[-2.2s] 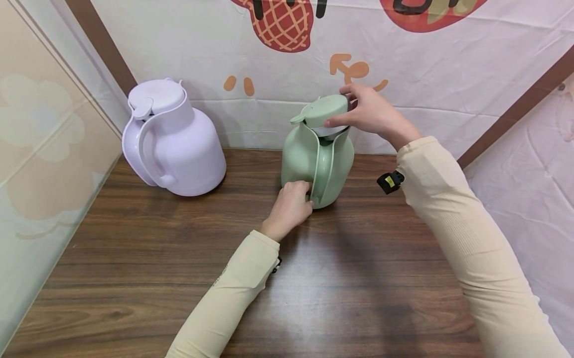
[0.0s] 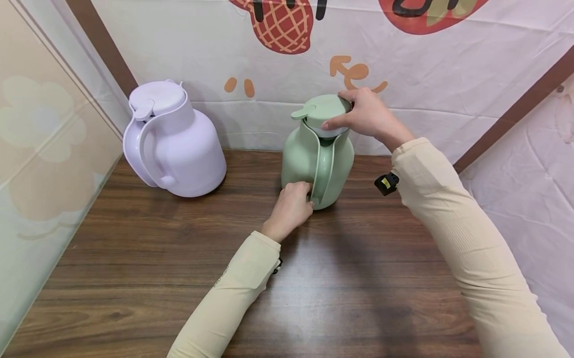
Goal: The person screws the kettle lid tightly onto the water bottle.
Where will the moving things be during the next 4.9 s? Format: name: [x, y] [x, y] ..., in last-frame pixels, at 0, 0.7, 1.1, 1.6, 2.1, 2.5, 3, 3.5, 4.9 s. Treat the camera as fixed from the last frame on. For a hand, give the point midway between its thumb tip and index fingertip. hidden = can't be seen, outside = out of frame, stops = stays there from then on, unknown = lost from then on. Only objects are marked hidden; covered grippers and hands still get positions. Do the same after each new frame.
right hand: [317, 109] [315, 117] [317, 114] [316, 120] [316, 118] [315, 120] [323, 114] [329, 113] [330, 113]

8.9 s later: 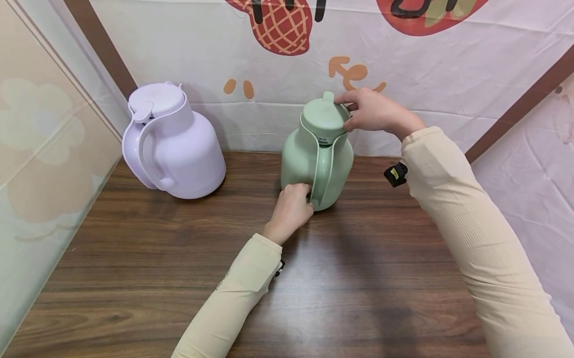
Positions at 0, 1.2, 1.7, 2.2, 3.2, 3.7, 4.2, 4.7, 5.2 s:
right hand: [328, 115] [330, 123] [331, 113] [328, 114] [338, 119] [338, 128] [339, 127] [340, 125] [328, 119]

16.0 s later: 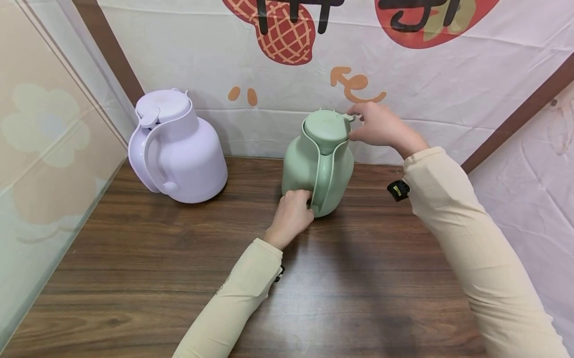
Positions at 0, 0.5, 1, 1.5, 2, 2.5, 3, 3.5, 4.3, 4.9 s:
right hand: [337, 125] [333, 127] [333, 129] [333, 133] [335, 140] [340, 139] [338, 139] [337, 140] stops

